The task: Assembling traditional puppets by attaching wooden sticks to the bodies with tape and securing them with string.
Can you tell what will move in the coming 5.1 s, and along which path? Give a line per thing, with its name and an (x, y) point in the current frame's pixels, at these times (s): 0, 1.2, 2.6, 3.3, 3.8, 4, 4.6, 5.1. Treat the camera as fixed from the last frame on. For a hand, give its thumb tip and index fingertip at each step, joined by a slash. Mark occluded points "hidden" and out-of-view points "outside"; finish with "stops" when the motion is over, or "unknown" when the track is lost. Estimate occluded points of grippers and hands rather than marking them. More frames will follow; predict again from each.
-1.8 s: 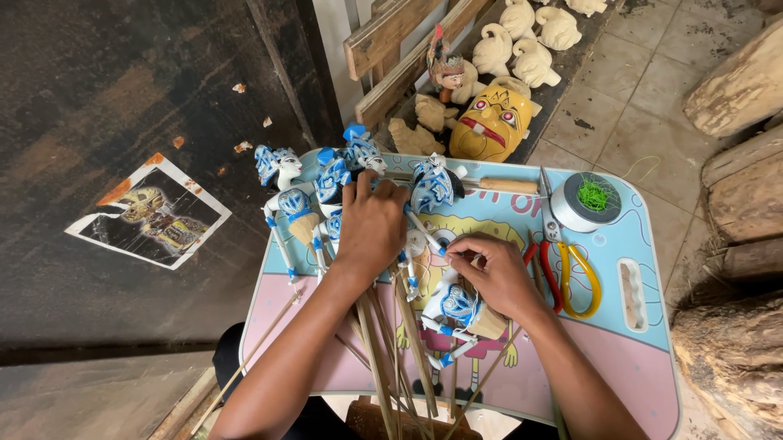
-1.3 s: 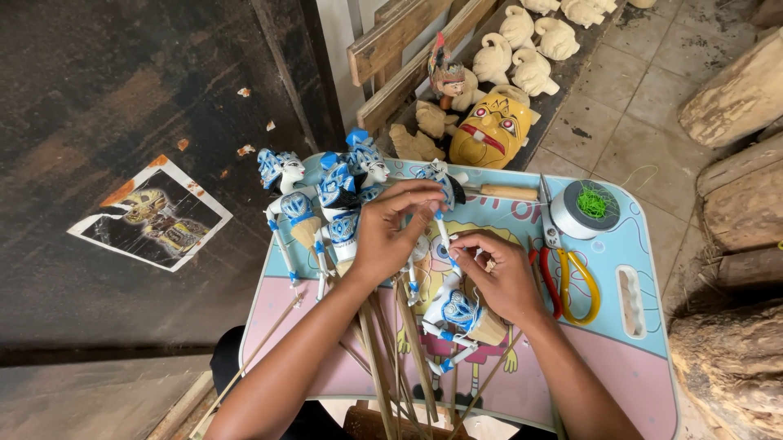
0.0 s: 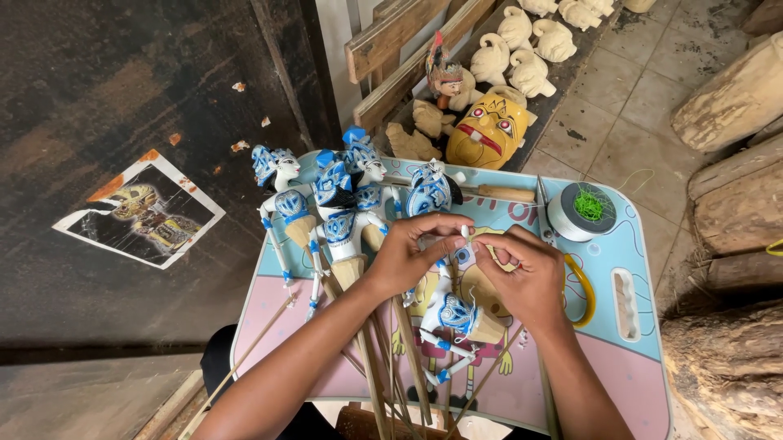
left hand: (463, 241)/(470, 219) (464, 245)/(475, 242) (466, 247)/(477, 241) (465, 247)/(470, 225) stops

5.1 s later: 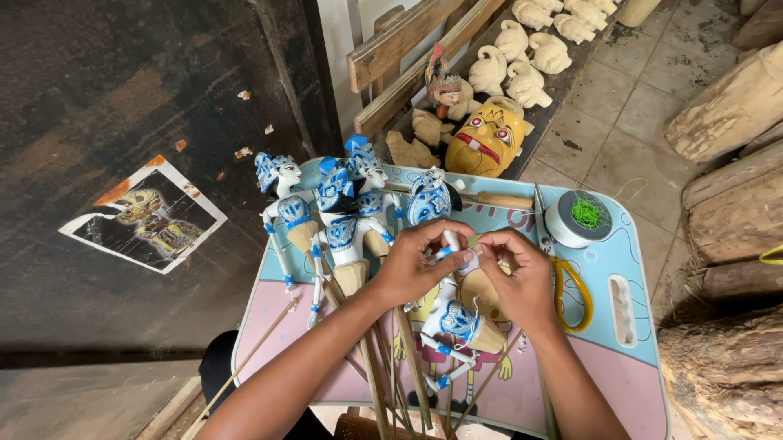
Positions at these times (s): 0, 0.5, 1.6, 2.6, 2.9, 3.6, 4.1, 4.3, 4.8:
left hand: (468, 254)/(474, 233) (471, 254)/(481, 248) (467, 256)/(469, 252) (467, 249)/(474, 236) (463, 249)/(466, 229) (470, 254)/(474, 236) (469, 254)/(474, 236) (467, 253)/(470, 235) (461, 245)/(466, 229)

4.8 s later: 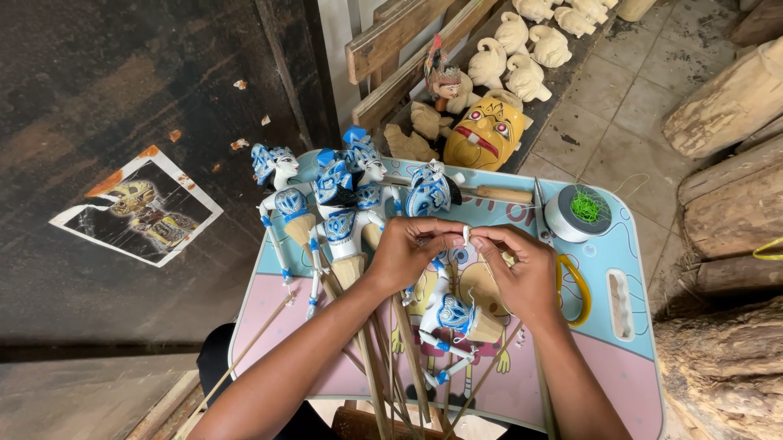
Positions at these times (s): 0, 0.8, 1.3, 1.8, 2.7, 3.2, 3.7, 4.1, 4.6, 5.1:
piece of white string: (469, 247) (468, 249) (470, 249) (472, 250) (473, 254) (483, 252) stops
left hand: (461, 240)/(466, 223) (461, 240)/(466, 228) (459, 235)/(465, 232) (453, 230)/(459, 229) (450, 227)/(457, 225) (450, 226)/(456, 224) (449, 226)/(456, 224) (457, 233)/(462, 228) stops
right hand: (477, 236)/(471, 233) (476, 244)/(472, 237) (473, 244)/(475, 228) (477, 240)/(477, 228) (478, 259)/(470, 255) (496, 234)/(496, 233) (512, 223)/(511, 216) (509, 227)/(500, 221) (520, 220)/(504, 219) (508, 229)/(511, 224)

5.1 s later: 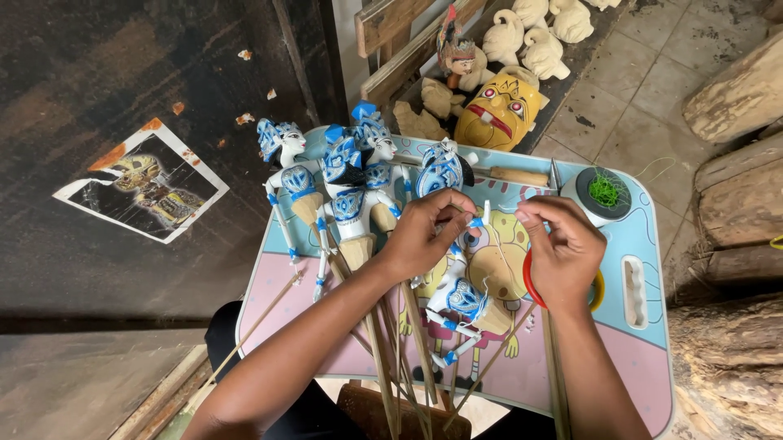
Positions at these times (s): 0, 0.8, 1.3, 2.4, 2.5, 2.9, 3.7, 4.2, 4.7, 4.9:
thin wooden control stick: (455, 375) (455, 375) (463, 368) (468, 368) (469, 367) (480, 366) stops
left hand: (467, 217)/(476, 212) (478, 233)/(486, 228) (481, 236)/(488, 232) (477, 238)/(490, 226) (477, 239)/(489, 226) (476, 238)/(487, 229) (476, 226)/(484, 222) (476, 228)/(482, 219) (474, 228)/(479, 224) (474, 232)/(475, 229)
right hand: (523, 211)/(526, 206) (514, 222)/(523, 212) (514, 220)/(514, 212) (518, 215)/(513, 203) (516, 215)/(514, 202) (511, 220)/(503, 219) (486, 232)/(490, 233) (488, 230)/(487, 228) stops

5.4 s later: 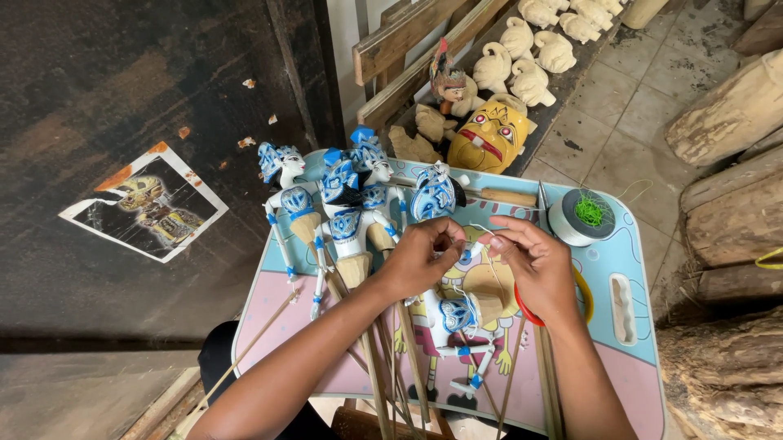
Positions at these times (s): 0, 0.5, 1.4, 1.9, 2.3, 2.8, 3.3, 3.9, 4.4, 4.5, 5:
piece of white string: (485, 232) (492, 245) (497, 255) (496, 251) (489, 250) (481, 246) (479, 242) stops
left hand: (460, 247)/(464, 243) (460, 246)/(465, 242) (457, 246)/(462, 242) (458, 248)/(465, 242) (468, 240)/(474, 239) (465, 243)/(466, 230) (466, 246)/(469, 233) (471, 247)/(475, 240) (472, 246)/(475, 238) (472, 248)/(474, 239) (470, 239)/(481, 231)
right hand: (495, 240)/(490, 221) (498, 239)/(490, 239) (488, 264)/(488, 259) (482, 255)/(484, 252) (480, 250)/(479, 245) (485, 247)/(484, 246) (480, 253)/(486, 259) (478, 243)/(481, 235) (473, 243)/(472, 236) stops

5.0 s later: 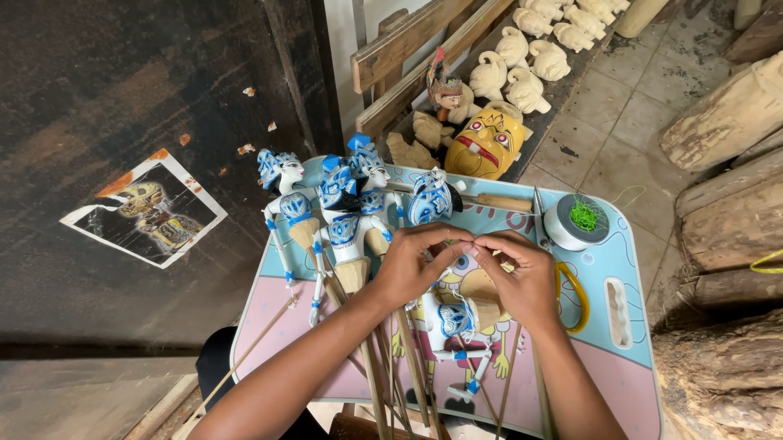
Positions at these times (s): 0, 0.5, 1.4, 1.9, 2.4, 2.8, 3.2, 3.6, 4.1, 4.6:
left hand: (466, 243)/(477, 235) (465, 242)/(474, 238) (457, 231)/(457, 234) (455, 229)/(453, 234) (463, 240)/(462, 242) (463, 238)/(468, 239) (465, 237)/(470, 229) (459, 240)/(467, 235) (462, 247)/(461, 243) (460, 248)/(461, 245)

